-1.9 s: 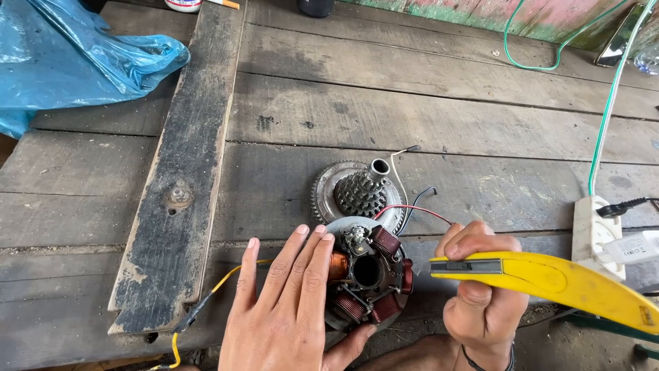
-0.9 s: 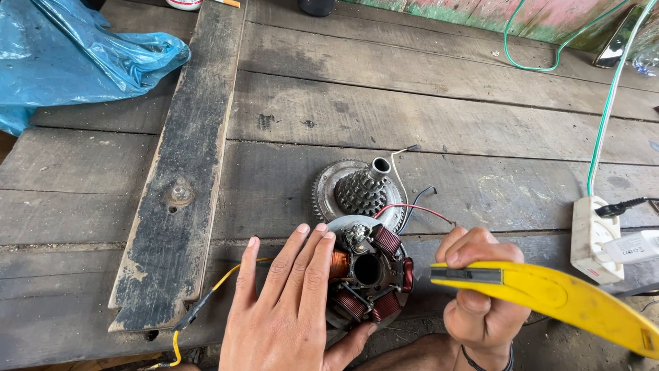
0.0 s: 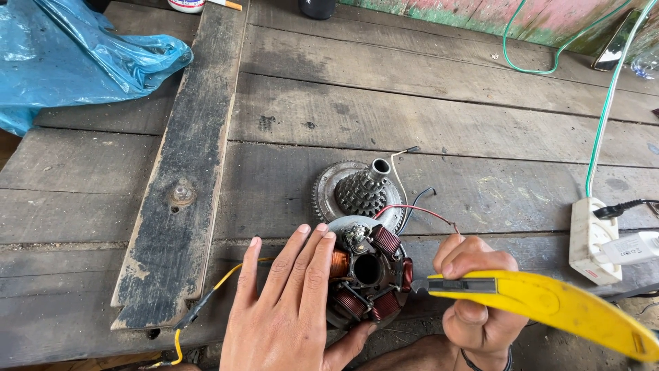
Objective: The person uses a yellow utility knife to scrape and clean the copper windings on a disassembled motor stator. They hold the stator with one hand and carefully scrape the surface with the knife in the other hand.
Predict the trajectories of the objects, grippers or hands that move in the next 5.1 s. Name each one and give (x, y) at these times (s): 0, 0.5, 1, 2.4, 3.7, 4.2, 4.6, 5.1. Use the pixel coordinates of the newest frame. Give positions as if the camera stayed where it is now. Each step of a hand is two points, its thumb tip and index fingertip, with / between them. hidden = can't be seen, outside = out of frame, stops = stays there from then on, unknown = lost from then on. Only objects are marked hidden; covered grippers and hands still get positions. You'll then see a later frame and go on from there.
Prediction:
yellow utility knife: (546, 300) (545, 301) (539, 290) (546, 294) (548, 277) (542, 279) (546, 284) (546, 293)
right hand: (471, 313)/(452, 270) (473, 315)/(455, 272) (469, 293)/(454, 254) (473, 303)/(455, 264) (474, 286)/(461, 251) (471, 288)/(460, 252) (470, 295)/(458, 260) (471, 305)/(456, 263)

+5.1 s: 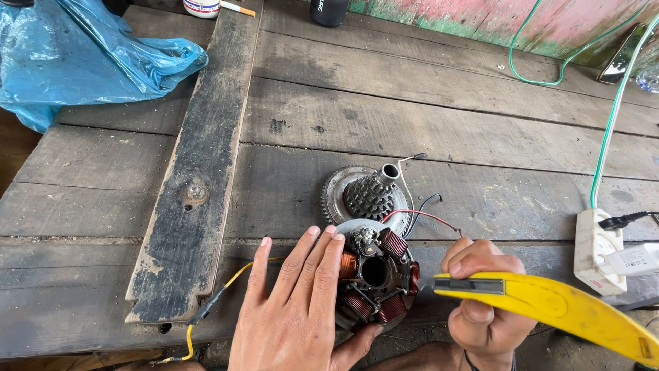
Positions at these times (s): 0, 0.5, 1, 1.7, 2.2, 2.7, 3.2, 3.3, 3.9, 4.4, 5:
yellow utility knife: (552, 301) (554, 283) (543, 280) (552, 289) (550, 296) (546, 299) (546, 272) (546, 271) (551, 281) (542, 291) (557, 286)
right hand: (478, 310)/(462, 269) (481, 292)/(469, 257) (469, 286)/(461, 254) (476, 299)/(462, 264) (476, 307)/(460, 269) (476, 315)/(456, 274) (476, 281)/(461, 254) (475, 282)/(460, 252) (477, 295)/(462, 262) (475, 311)/(455, 271) (482, 303)/(463, 266)

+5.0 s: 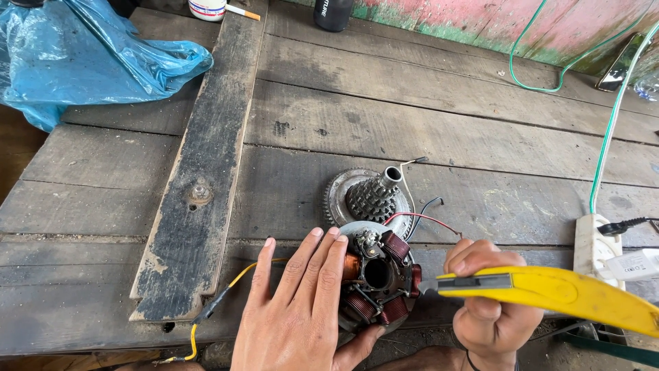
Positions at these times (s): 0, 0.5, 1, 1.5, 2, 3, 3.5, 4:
yellow utility knife: (558, 290) (547, 279) (551, 286) (549, 282) (551, 291) (561, 295) (581, 305) (583, 301)
left hand: (381, 324)/(341, 238) (382, 324)/(340, 238) (382, 324)/(341, 237) (382, 324)/(340, 237) (382, 324)/(340, 237) (381, 325)/(340, 242) (407, 322)/(340, 269) (386, 352)/(386, 233)
right hand: (484, 305)/(465, 268) (476, 288)/(461, 257) (479, 299)/(464, 263) (476, 292)/(465, 258) (478, 302)/(460, 269) (491, 310)/(474, 273) (499, 289)/(494, 269) (511, 291)/(494, 271)

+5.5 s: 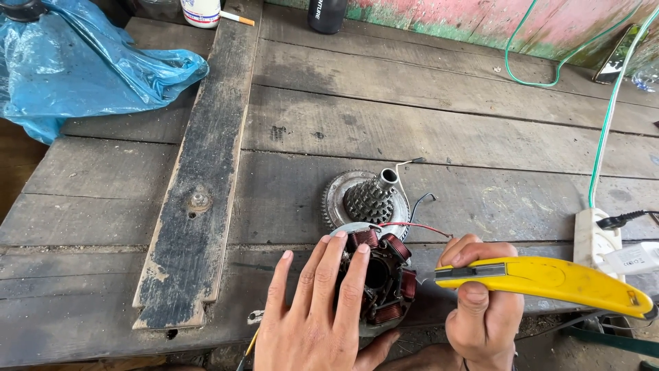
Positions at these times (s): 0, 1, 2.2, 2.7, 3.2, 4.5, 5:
yellow utility knife: (544, 280) (523, 293) (527, 279) (535, 276) (527, 277) (529, 284) (532, 283)
right hand: (472, 284)/(460, 263) (457, 308)/(440, 280) (460, 294)/(443, 267) (470, 287)/(451, 264) (464, 291)/(443, 268) (462, 300)/(441, 273) (462, 296)/(443, 271)

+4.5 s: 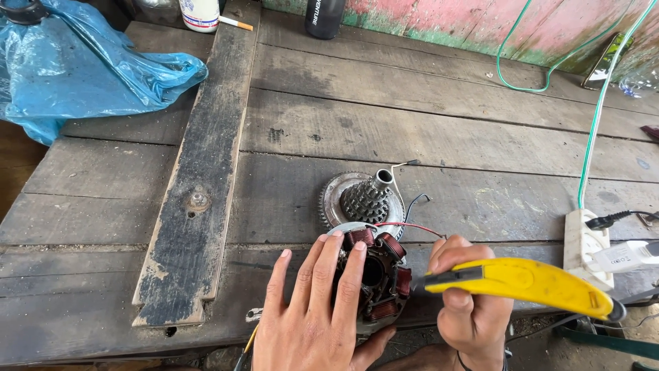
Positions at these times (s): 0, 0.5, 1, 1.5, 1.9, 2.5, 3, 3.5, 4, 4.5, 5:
yellow utility knife: (520, 279) (522, 277) (520, 276) (522, 277) (517, 283) (524, 279) (524, 275) (525, 271) (524, 274) (528, 283) (534, 317)
right hand: (455, 295)/(435, 270) (456, 291)/(438, 268) (456, 287)/(439, 264) (457, 290)/(440, 267) (455, 303)/(436, 275) (457, 294)/(439, 271) (458, 288)/(439, 267) (459, 284)/(440, 264) (459, 290)/(439, 270) (459, 296)/(442, 270) (464, 284)/(471, 267)

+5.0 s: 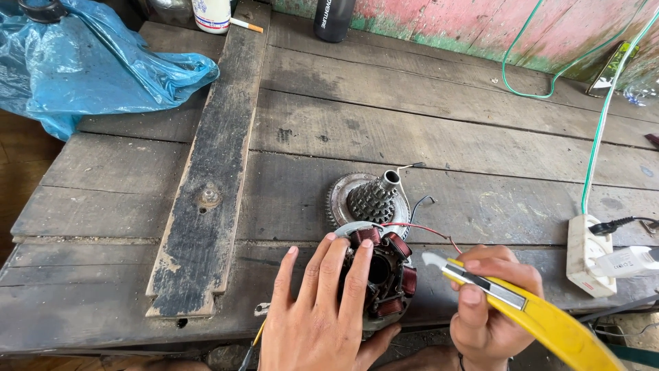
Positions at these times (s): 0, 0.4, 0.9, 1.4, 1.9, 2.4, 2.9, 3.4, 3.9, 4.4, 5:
yellow utility knife: (537, 317) (497, 359) outside (658, 290) (524, 273) (538, 290) (531, 270) (531, 269) (510, 269) (511, 282) (507, 280)
motor stator with copper windings: (375, 273) (370, 276) (367, 288) (381, 277) (367, 270) (359, 273) stops
left hand: (398, 323)/(367, 241) (402, 325)/(360, 235) (394, 344)/(356, 247) (391, 344)/(383, 223) (381, 328)/(346, 219) (380, 322)/(348, 226) stops
right hand: (469, 284)/(476, 267) (455, 318)/(471, 295) (481, 348)/(495, 314) (548, 269)/(521, 249) (463, 282)/(445, 265) (471, 290)/(454, 273) (467, 274)/(473, 235) (461, 277)/(446, 258) (444, 276)/(435, 255) (445, 294)/(431, 269) (442, 295)/(430, 271)

